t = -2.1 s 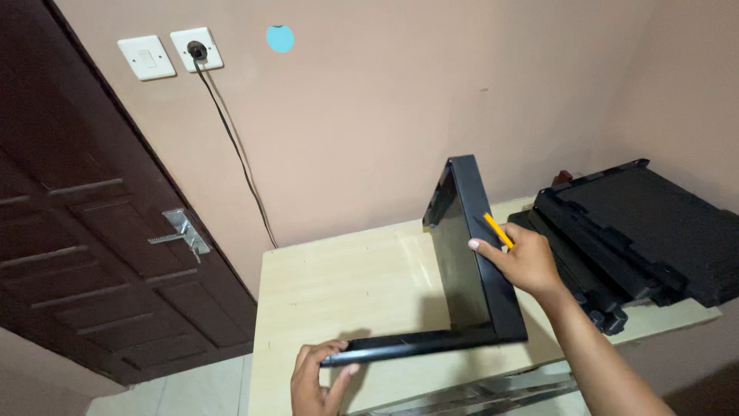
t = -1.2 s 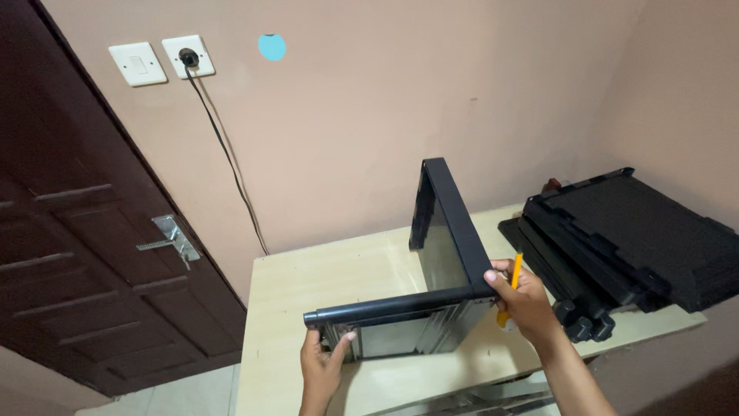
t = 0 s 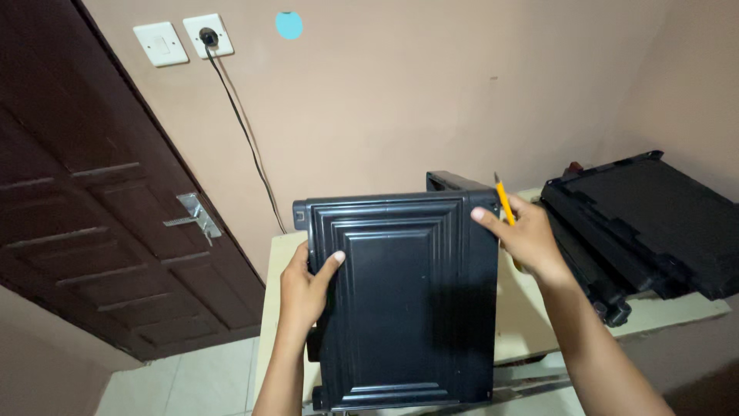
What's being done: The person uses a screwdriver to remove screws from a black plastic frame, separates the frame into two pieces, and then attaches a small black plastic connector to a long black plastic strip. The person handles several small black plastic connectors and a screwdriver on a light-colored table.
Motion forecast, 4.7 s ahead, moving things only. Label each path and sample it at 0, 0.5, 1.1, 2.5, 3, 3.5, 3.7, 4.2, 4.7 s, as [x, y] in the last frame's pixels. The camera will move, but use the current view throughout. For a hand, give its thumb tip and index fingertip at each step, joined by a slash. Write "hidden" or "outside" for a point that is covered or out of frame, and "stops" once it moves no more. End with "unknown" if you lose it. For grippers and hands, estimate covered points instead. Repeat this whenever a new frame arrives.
black L-shaped plastic panel frame: [402, 295] [398, 272] [390, 268] [395, 252] [388, 252] [385, 250] [385, 246] [383, 237] [378, 236]
yellow screwdriver with white handle end: [509, 220] [493, 261] [485, 244] [466, 216] [459, 216] [461, 215] [464, 214] [494, 267] [520, 271]
left hand: [339, 255]/[325, 243] [338, 223]/[320, 210] [332, 281]/[323, 270] [323, 241]/[328, 250] [360, 325]/[354, 313] [442, 304]/[436, 305] [446, 302]/[437, 302] [428, 287]/[435, 294] [428, 283]/[434, 289]
right hand: [476, 213]/[486, 214] [468, 265]/[483, 242] [459, 248]/[467, 228] [449, 220]/[449, 212] [442, 219]/[446, 218] [443, 219]/[452, 222] [447, 216]/[456, 220] [487, 269]/[470, 262] [496, 274]/[472, 268]

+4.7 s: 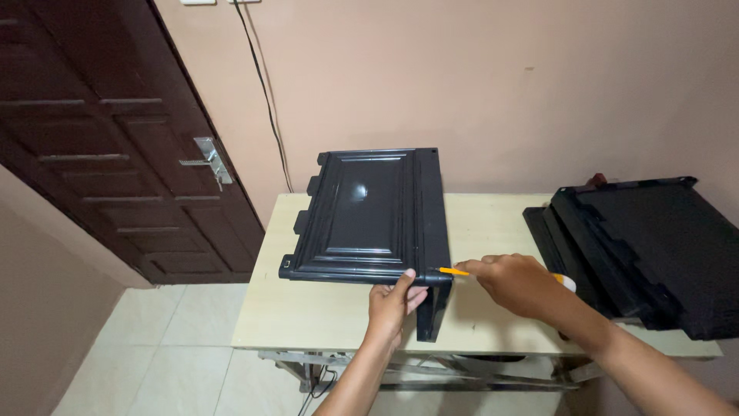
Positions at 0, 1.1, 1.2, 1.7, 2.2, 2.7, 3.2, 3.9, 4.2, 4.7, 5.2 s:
yellow screwdriver with white handle end: [502, 277] [499, 255] [497, 255] [495, 250] [496, 254] [501, 247] [497, 245] [508, 258] [509, 247] [473, 223] [477, 228]
left hand: [409, 272]/[416, 280] [435, 289]/[426, 281] [437, 289]/[427, 282] [433, 287]/[426, 277] [439, 289]/[430, 283] [442, 285]/[431, 278] [441, 293]/[427, 299] [442, 292]/[429, 291] [446, 290]/[430, 292] [448, 295]/[436, 288] [447, 293]/[434, 294]
right hand: [478, 276]/[455, 265] [482, 269]/[456, 270] [476, 270]/[460, 270] [473, 266]/[452, 266] [467, 273]/[465, 274] [471, 266]/[460, 265] [478, 265]/[469, 268] [483, 270]/[462, 268] [477, 260]/[468, 259] [459, 254]/[457, 248] [461, 252]/[461, 248]

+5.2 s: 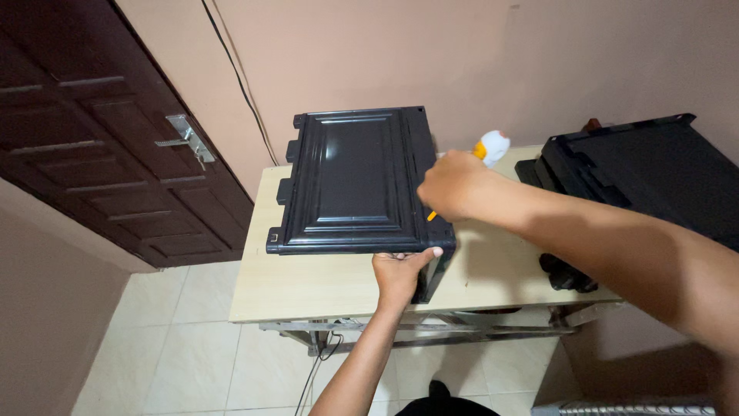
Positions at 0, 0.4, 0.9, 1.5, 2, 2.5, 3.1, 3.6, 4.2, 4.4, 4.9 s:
black L-shaped plastic panel frame: [360, 181] [357, 181] [356, 183] [349, 184] [352, 175] [350, 172] [356, 158] [354, 161] [361, 197] [363, 221] [371, 237]
yellow screwdriver with white handle end: [464, 179] [464, 181] [464, 174] [446, 214] [430, 235] [446, 227] [490, 202] [471, 193] [466, 247] [459, 270] [450, 287]
left hand: [438, 249]/[425, 251] [433, 248]/[420, 238] [429, 248]/[417, 239] [421, 243]/[401, 231] [386, 233]/[335, 225] [366, 234]/[330, 215] [309, 230]/[296, 200] [301, 231]/[282, 201] [312, 260]/[272, 223] [313, 276]/[276, 240] [319, 280]/[279, 250]
right hand: [449, 206]/[450, 202] [447, 208]/[448, 202] [444, 198]/[443, 197] [416, 210]/[425, 215] [408, 216]/[413, 221] [438, 215]/[431, 209] [479, 196]/[478, 184] [461, 182]/[461, 173] [449, 243]/[454, 233] [443, 263]/[448, 256] [439, 276]/[442, 277]

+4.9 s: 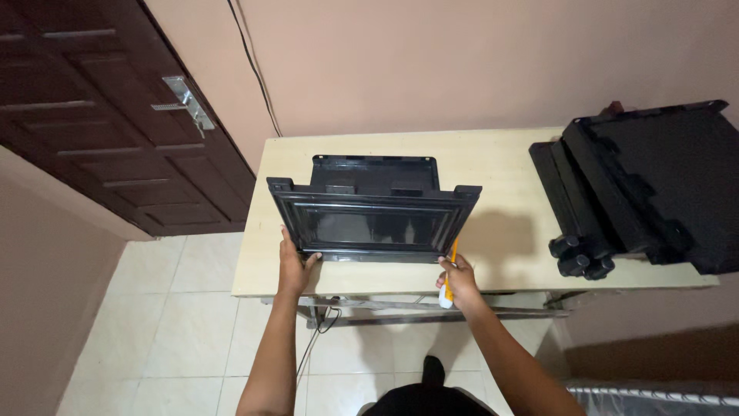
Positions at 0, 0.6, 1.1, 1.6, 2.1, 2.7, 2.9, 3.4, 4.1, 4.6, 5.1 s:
black L-shaped plastic panel frame: [373, 216] [374, 220] [374, 217] [363, 224] [361, 223] [359, 221] [361, 223] [359, 222] [362, 220] [359, 223] [356, 223]
yellow screwdriver with white handle end: [450, 269] [462, 284] [427, 302] [425, 310] [430, 305] [432, 303] [431, 305] [429, 304] [416, 302] [416, 304] [414, 298]
left hand: [319, 256]/[280, 225] [319, 257]/[275, 232] [424, 338]/[415, 309] [425, 332]/[417, 319] [431, 324]/[422, 310] [433, 322]/[426, 309] [433, 323]/[425, 309] [433, 320]/[426, 309] [421, 319]/[412, 307] [421, 321]/[409, 307] [416, 310]/[407, 303]
right hand: [439, 258]/[443, 259] [460, 275]/[456, 265] [426, 304]/[415, 301] [441, 264]/[440, 251] [441, 262]/[442, 255] [440, 261]/[437, 251] [441, 261]/[439, 251] [439, 259]/[442, 252] [438, 258]/[443, 249] [439, 259]/[439, 246] [437, 260]/[442, 252]

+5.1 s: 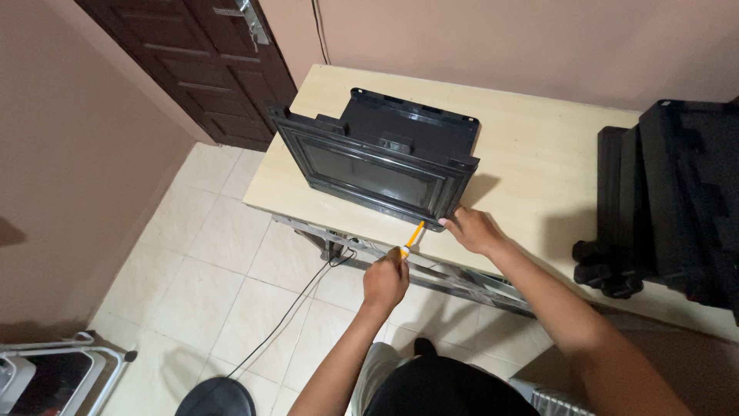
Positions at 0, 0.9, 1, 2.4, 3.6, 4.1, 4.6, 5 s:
black L-shaped plastic panel frame: [375, 165] [379, 164] [377, 164] [390, 164] [395, 169] [402, 166] [409, 163] [413, 163]
yellow screwdriver with white handle end: [406, 250] [411, 248] [412, 247] [365, 228] [331, 222] [330, 217] stops
left hand: [404, 262]/[399, 253] [409, 259]/[404, 254] [412, 255]/[406, 256] [366, 237]/[361, 240] [332, 231]/[328, 237] [329, 227]/[326, 226] [321, 223]/[317, 214] [324, 222]/[323, 213]
right hand: [442, 220]/[452, 214] [443, 219]/[452, 208] [443, 218]/[451, 209] [446, 217]/[456, 213] [449, 220]/[454, 212] [453, 220]/[463, 217] [460, 218]/[464, 211] [461, 218]/[473, 223]

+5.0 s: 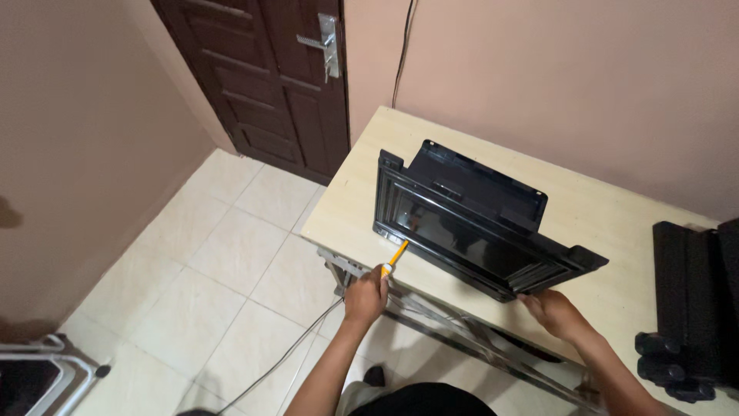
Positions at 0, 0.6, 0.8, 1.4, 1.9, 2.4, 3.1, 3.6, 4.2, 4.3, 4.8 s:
yellow screwdriver with white handle end: [388, 267] [387, 264] [363, 265] [360, 257] [362, 259] [366, 259] [375, 254] [375, 249] [376, 246] stops
left hand: [385, 276]/[383, 264] [382, 276]/[380, 265] [361, 276]/[358, 270] [357, 271]/[356, 260] [360, 271]/[357, 261] [362, 269]/[362, 260] [372, 263]/[370, 257] [374, 257]/[367, 259] [374, 255]/[367, 253] stops
right hand: [521, 296]/[527, 302] [521, 297]/[539, 314] [521, 299]/[541, 318] [523, 298]/[543, 319] [522, 299]/[542, 320] [519, 297]/[538, 319] [521, 300]/[537, 315] [523, 298]/[537, 308] [522, 299]/[535, 310] [524, 299]/[538, 310] [521, 307]/[527, 312]

